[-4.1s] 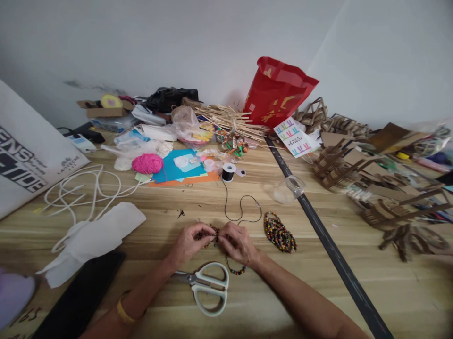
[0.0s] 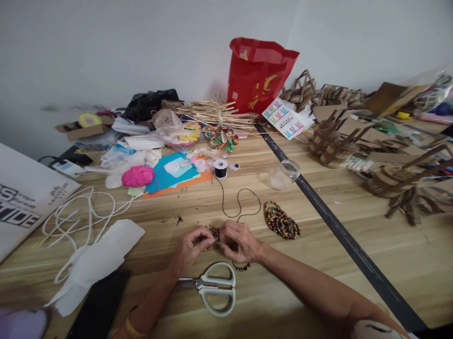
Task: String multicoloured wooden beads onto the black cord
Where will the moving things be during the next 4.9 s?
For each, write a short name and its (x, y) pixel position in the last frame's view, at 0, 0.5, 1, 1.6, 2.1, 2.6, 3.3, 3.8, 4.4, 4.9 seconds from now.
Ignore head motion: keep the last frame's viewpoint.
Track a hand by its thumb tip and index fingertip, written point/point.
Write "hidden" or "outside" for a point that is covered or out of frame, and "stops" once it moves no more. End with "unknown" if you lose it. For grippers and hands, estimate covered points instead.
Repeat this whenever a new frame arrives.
left hand: (213, 240)/(211, 244) (213, 240)/(211, 244) (213, 241)/(212, 244) (214, 238)/(212, 244) (213, 238)/(212, 243) (212, 238)/(211, 243) (213, 239)/(212, 244) (204, 248)/(206, 250) (206, 245)/(207, 248) (201, 242)/(202, 244)
right hand: (222, 244)/(223, 244) (217, 248)/(218, 245) (218, 254)/(220, 243) (218, 243)/(218, 243) (217, 242)/(217, 243) (217, 241)/(217, 242) (217, 241)/(216, 243) (221, 234)/(221, 236) (220, 233)/(221, 235) (219, 231)/(220, 231)

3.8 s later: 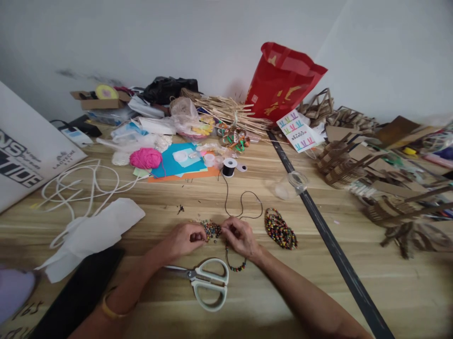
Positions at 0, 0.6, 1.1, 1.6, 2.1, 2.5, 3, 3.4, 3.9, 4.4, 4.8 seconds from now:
right hand: (223, 230)/(222, 232) (223, 229)/(222, 231) (223, 226)/(222, 227) (223, 227)/(223, 231) (222, 228)/(222, 232) (222, 228)/(223, 231) (220, 235)/(220, 238) (219, 240)/(218, 242) stops

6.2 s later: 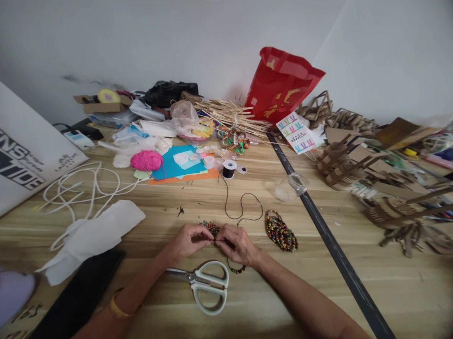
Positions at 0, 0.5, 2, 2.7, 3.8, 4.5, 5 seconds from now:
left hand: (211, 243)/(212, 243) (211, 244)/(213, 243) (214, 240)/(213, 242) (213, 244)/(214, 248) (216, 244)/(218, 248) (210, 229)/(211, 231) (211, 230)/(211, 232)
right hand: (218, 242)/(218, 244) (215, 247)/(218, 245) (217, 244)/(218, 242) (222, 236)/(220, 238) (221, 234)/(221, 237) (224, 227)/(225, 231) (226, 224)/(226, 227)

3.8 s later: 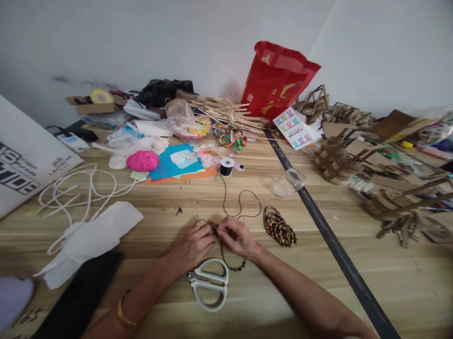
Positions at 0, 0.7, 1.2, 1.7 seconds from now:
left hand: (215, 242)/(217, 245) (208, 228)/(209, 230) (209, 229)/(209, 231) (211, 234)/(213, 238)
right hand: (219, 232)/(219, 235) (221, 225)/(223, 229) (224, 222)/(224, 225) (221, 229)/(220, 231)

